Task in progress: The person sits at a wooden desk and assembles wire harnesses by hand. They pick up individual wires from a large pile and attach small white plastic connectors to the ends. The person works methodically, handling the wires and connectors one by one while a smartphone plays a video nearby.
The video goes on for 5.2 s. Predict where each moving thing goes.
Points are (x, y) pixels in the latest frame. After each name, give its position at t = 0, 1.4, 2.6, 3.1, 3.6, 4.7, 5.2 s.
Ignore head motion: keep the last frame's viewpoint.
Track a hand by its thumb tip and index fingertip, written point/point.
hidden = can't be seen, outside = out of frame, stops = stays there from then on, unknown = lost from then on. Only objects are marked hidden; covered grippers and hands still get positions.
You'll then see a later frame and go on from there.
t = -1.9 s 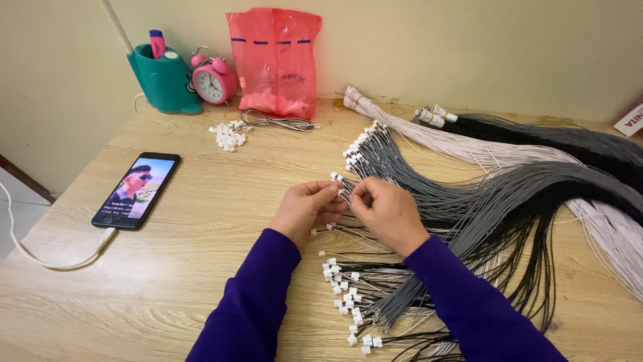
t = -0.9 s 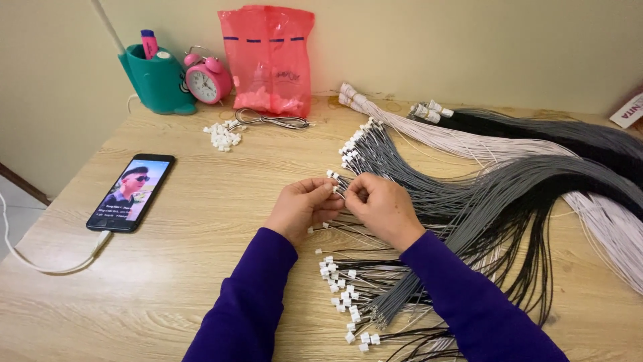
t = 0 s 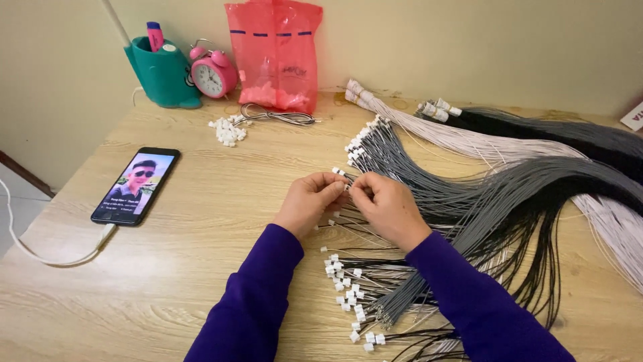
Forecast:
wire harness with white connector: (348, 187) (337, 200) (337, 200) (344, 186) (345, 183) hidden hidden
wire harness with white connector: hidden (340, 219) (340, 219) (340, 219) (331, 201) (339, 202) (338, 200)
single gray wire: hidden hidden hidden hidden hidden (405, 296) (382, 206)
left hand: (343, 186)/(345, 181) (306, 192)/(316, 188) (325, 205)/(324, 200) (324, 206)/(325, 202) (322, 206)/(325, 196) (338, 199)/(343, 191) (338, 198)/(344, 189)
right hand: (354, 191)/(354, 193) (352, 229)/(362, 231) (352, 228)/(359, 227) (362, 202)/(355, 196) (355, 212)/(357, 189) (398, 293)/(407, 289) (390, 210)/(385, 215)

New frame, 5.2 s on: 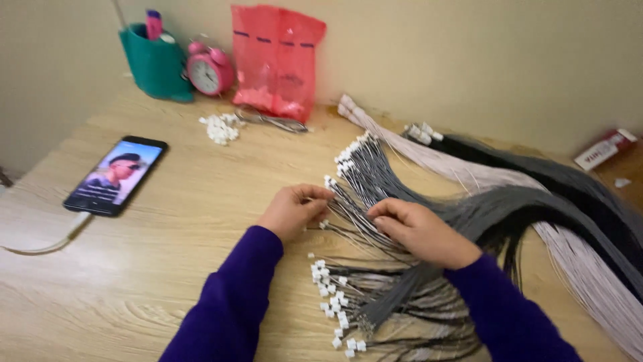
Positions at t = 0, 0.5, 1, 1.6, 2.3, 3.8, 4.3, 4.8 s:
wire harness with white connector: (332, 204) (332, 203) (337, 200) (332, 199) (335, 200) (335, 191) stops
wire harness with white connector: (325, 225) (325, 225) (325, 225) (325, 225) (325, 225) (325, 225) (332, 217) (339, 211)
single gray wire: (370, 215) (344, 202) (343, 200) (343, 198) (344, 200) (342, 191) hidden hidden
left hand: (326, 204)/(332, 196) (332, 204)/(333, 198) (331, 205)/(332, 201) (324, 200)/(328, 188) (326, 199)/(328, 188) (330, 194)/(329, 186) (330, 214)/(324, 206) (334, 217)/(333, 214)
right hand: (377, 219)/(371, 224) (348, 206)/(345, 206) (348, 205)/(345, 202) (345, 205)/(346, 201) (346, 206)/(347, 201) (346, 194)/(335, 191) (349, 207)/(341, 198) (348, 211)/(347, 208)

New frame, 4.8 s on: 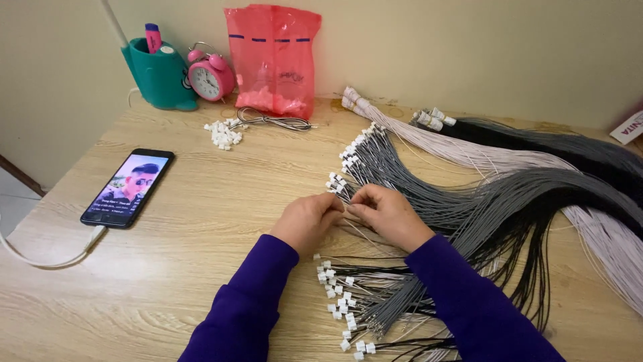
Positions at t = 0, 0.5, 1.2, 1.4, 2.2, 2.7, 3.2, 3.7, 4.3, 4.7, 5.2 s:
wire harness with white connector: (335, 225) (335, 225) (335, 225) (335, 225) (335, 225) (335, 225) (347, 213) (345, 208) stops
single gray wire: hidden hidden hidden hidden hidden hidden hidden (386, 294) (362, 200) (352, 201) (353, 203)
left hand: (340, 215)/(340, 211) (334, 205)/(340, 197) (336, 204)/(341, 197) (335, 204)/(341, 198) (341, 203)/(347, 197) (335, 199)/(340, 191) (347, 204)/(347, 201) (345, 204)/(346, 206) (347, 205)/(348, 203) (345, 203)/(346, 201) (345, 203)/(346, 197)
right hand: (354, 208)/(353, 205) (354, 205)/(350, 202) (353, 210)/(351, 208) (353, 211)/(351, 208) (352, 208)/(352, 206) (348, 233)/(353, 230) (358, 221)/(358, 221) (381, 290)/(386, 287) (369, 207)/(362, 204) (356, 203)/(351, 205) (356, 206)/(355, 204)

